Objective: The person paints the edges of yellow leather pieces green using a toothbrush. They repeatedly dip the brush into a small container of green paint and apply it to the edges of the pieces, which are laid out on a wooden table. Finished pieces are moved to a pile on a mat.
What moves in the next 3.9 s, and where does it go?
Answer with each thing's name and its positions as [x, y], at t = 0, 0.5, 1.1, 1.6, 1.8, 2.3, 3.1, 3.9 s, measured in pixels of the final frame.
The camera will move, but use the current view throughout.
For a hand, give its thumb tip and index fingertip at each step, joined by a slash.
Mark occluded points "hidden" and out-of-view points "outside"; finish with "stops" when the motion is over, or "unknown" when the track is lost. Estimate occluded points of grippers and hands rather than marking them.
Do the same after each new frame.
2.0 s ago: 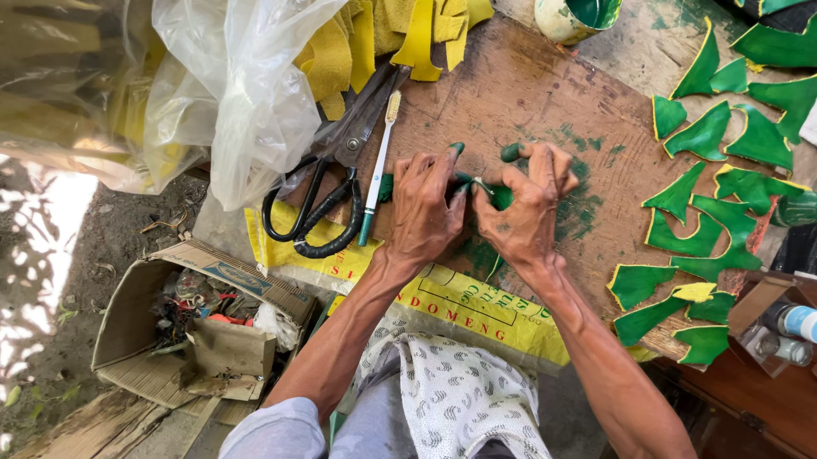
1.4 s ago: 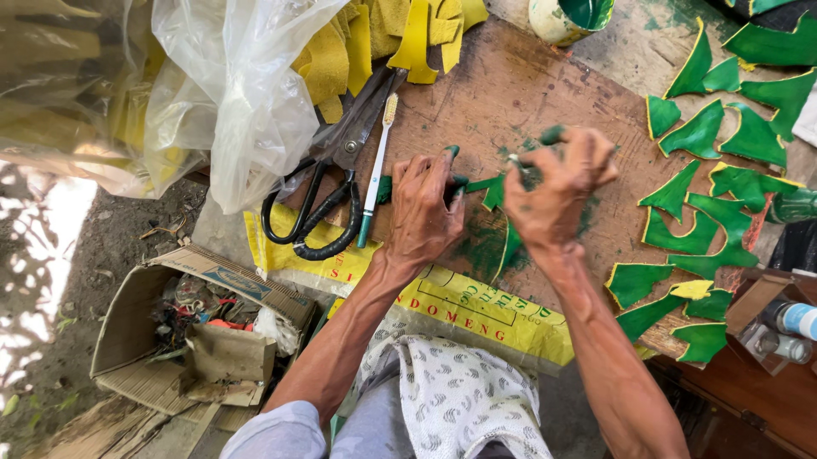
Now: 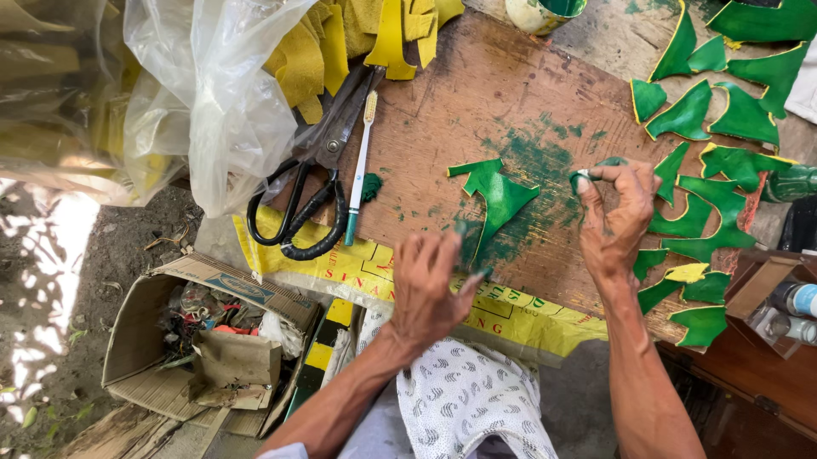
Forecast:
green leather piece with a notched tab: [500, 198] [502, 197] [505, 172] [505, 168] [502, 165] [500, 169] [517, 177] outside
small green-stained paint dauber: [581, 182] [588, 193] [495, 224] [530, 185] [492, 210] [522, 172] [567, 215] [607, 192]
left hand: [476, 267]/[459, 228] [476, 266]/[468, 239] [463, 238]/[455, 212] [464, 238]/[454, 223] [464, 238]/[454, 225] [463, 238]/[452, 225] [503, 224]/[493, 183] [702, 30]/outside
right hand: [577, 179]/[592, 176] [596, 195]/[601, 185] [490, 229]/[498, 218] [521, 187]/[534, 189] [486, 212]/[493, 209] [515, 173]/[529, 180] [565, 217]/[578, 214] [611, 196]/[611, 193]

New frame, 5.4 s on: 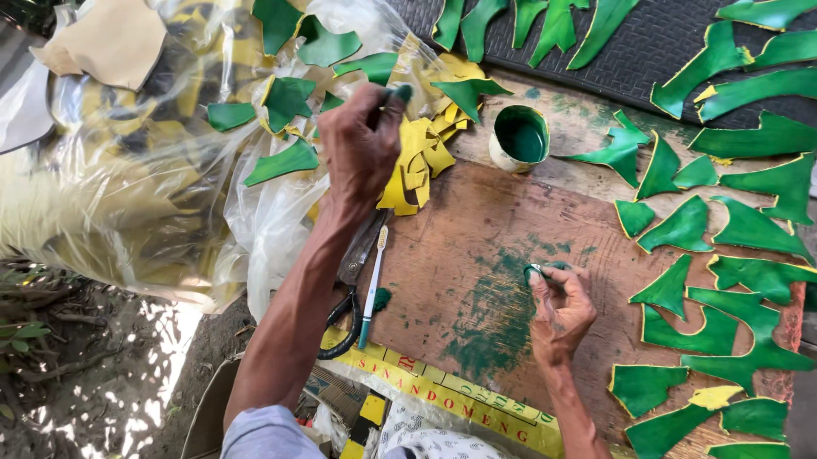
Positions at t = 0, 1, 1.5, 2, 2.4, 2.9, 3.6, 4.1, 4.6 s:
green leather piece with a long pointed tip: [466, 93] [473, 76] [476, 302] [484, 286] [477, 300] [487, 312] [484, 316] [489, 316] [504, 289]
small green-stained paint dauber: [532, 273] [532, 281] [546, 304] [517, 312] [522, 314] [539, 303] [520, 294] [520, 300] [542, 302]
left hand: [406, 102]/[400, 91] [426, 61]/[435, 69] [440, 332]/[445, 311] [472, 315]/[480, 275] [475, 333]/[476, 275] [478, 332]/[488, 294] [485, 333]/[488, 300] [489, 327]/[477, 317] [492, 316]/[485, 256]
right hand: [534, 274]/[539, 271] [533, 284]/[539, 281] [553, 308]/[559, 302] [524, 313]/[526, 309] [531, 314]/[531, 308] [544, 304]/[548, 300] [522, 295]/[528, 289] [523, 302]/[529, 299] [541, 305]/[550, 302]

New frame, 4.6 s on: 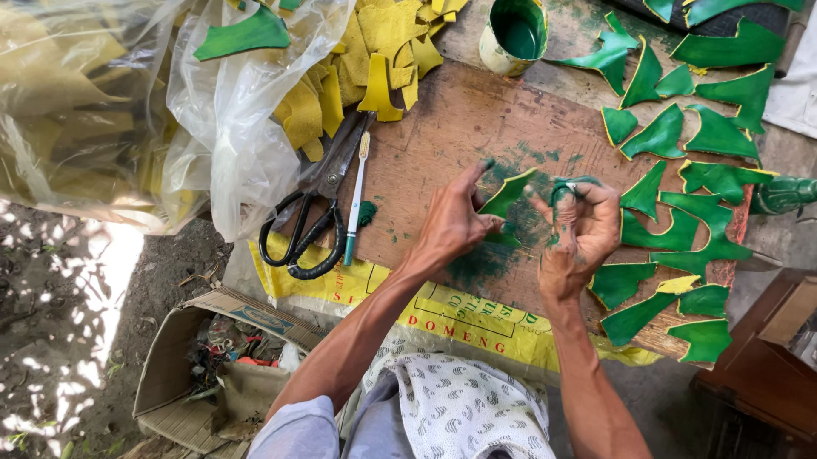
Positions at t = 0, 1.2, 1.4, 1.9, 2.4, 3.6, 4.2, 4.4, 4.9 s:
green leather piece with a long pointed tip: [504, 198] [485, 206] [485, 207] [487, 205] [486, 208] [491, 208] [493, 204] [492, 209] [489, 211]
small green-stained paint dauber: [562, 194] [486, 232] [474, 236] [480, 231] [499, 223] [512, 221] [481, 243] [522, 214] [508, 210]
left hand: [495, 224]/[487, 164] [460, 253]/[451, 250] [459, 254]/[453, 249] [459, 254]/[453, 251] [459, 255]/[454, 253] [470, 255]/[460, 253] stops
right hand: [562, 196]/[568, 194] [484, 236]/[491, 228] [475, 242]/[484, 234] [476, 232]/[487, 226] [493, 224]/[503, 222] [506, 218]/[517, 218] [483, 238]/[494, 238] [509, 218]/[520, 221] [506, 205]/[519, 208]

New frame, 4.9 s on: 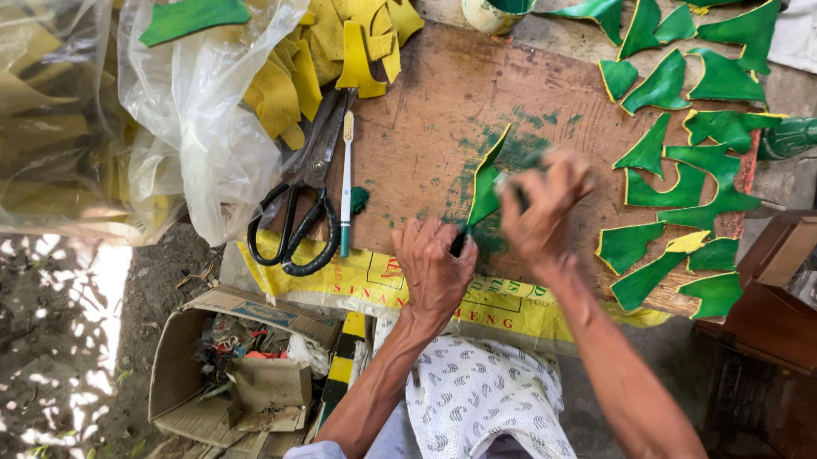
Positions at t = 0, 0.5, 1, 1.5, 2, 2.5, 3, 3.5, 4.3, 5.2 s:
green leather piece with a long pointed tip: [485, 189] [483, 185] [487, 192] [480, 197] [476, 195] stops
small green-stained paint dauber: [504, 185] [485, 201] [500, 170] [533, 181] [496, 181] [484, 185] [473, 199] [479, 188] [480, 205] [469, 205]
left hand: [471, 239]/[460, 237] [470, 240]/[460, 237] [470, 243]/[460, 240] [419, 238]/[428, 216] [430, 234]/[437, 205] [435, 234]/[431, 216] [439, 236]/[428, 230] [439, 234]/[428, 229] [442, 234]/[431, 229] [438, 239]/[429, 234]
right hand: [502, 180]/[515, 182] [490, 183]/[499, 188] [494, 178]/[503, 178] [530, 180]/[542, 173] [499, 178]/[502, 168] [483, 192]/[491, 178] [470, 206]/[479, 199] [480, 192]/[486, 181] [479, 210]/[487, 210] [461, 206]/[474, 207]

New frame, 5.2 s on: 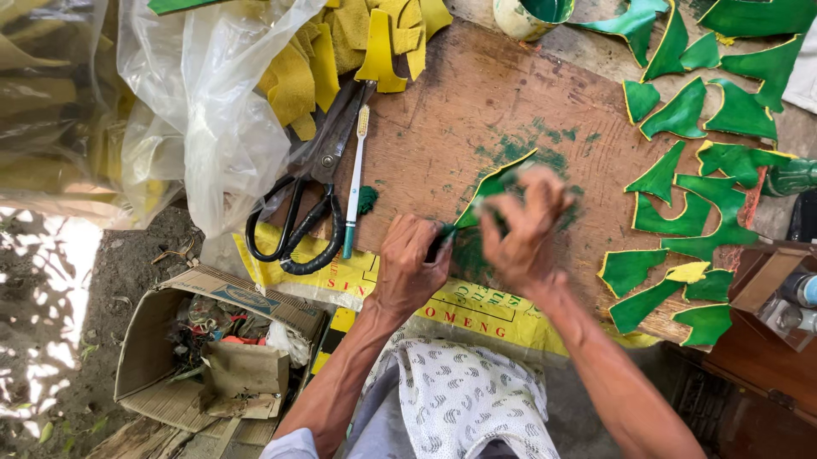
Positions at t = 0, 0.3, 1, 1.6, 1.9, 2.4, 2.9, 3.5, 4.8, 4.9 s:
green leather piece with a long pointed tip: [488, 194] [488, 196] [502, 178] [509, 162] [510, 159] [504, 160] [502, 155] [503, 161] [496, 192] [494, 195]
small green-stained paint dauber: [483, 205] [518, 201] [524, 206] [494, 197] [509, 184] [516, 172] [507, 175] [534, 139] [544, 153] [540, 152]
left hand: [449, 238]/[441, 232] [449, 240]/[438, 232] [475, 227]/[461, 232] [488, 216]/[473, 217] [487, 216]/[475, 218] [485, 216]/[474, 216] [485, 213]/[474, 214] [486, 217]/[471, 218] [450, 217]/[459, 188] [446, 214]/[455, 182]
right hand: [474, 205]/[487, 207] [516, 205]/[528, 203] [542, 212]/[536, 198] [496, 199]/[507, 195] [503, 190]/[516, 188] [505, 180]/[517, 181] [504, 179]/[515, 178] [518, 151]/[531, 151] [542, 158]/[549, 146] [540, 153]/[544, 142]

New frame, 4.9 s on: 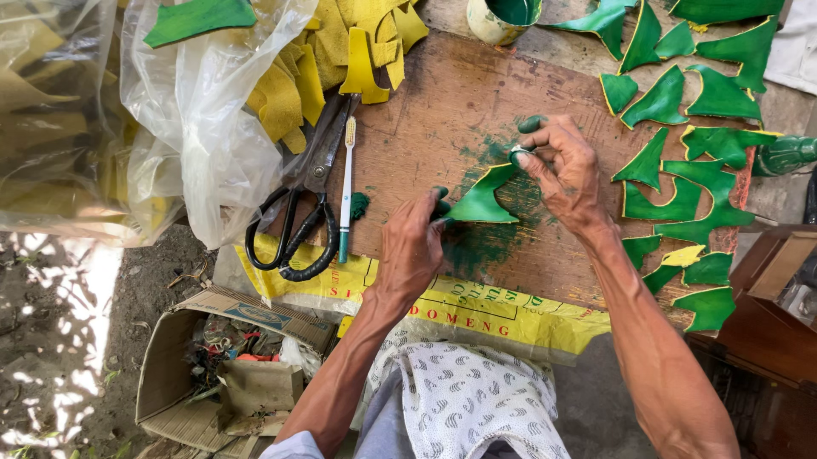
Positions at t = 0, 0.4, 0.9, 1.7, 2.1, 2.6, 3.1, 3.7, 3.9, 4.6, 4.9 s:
green leather piece with a long pointed tip: [483, 200] [479, 199] [477, 204] [477, 206] [515, 197] [562, 210] stops
small green-stained paint dauber: [518, 156] [514, 168] [507, 168] [595, 158] [696, 246] [684, 269] [690, 272] [489, 134] [489, 112] outside outside
left hand: [435, 221]/[441, 190] [433, 220]/[436, 191] [436, 223]/[438, 202] [435, 223]/[437, 210] [487, 219]/[493, 203] [553, 240]/[554, 222] [524, 249]/[532, 230] [426, 202]/[432, 166] [431, 167]/[436, 156] outside outside
right hand: [518, 156]/[521, 146] [515, 173]/[523, 164] [508, 176]/[520, 180] [600, 160]/[612, 161] [693, 248]/[702, 250] [680, 272]/[691, 272] [692, 276]/[698, 274] [493, 137]/[500, 135] [489, 113]/[499, 111] outside outside

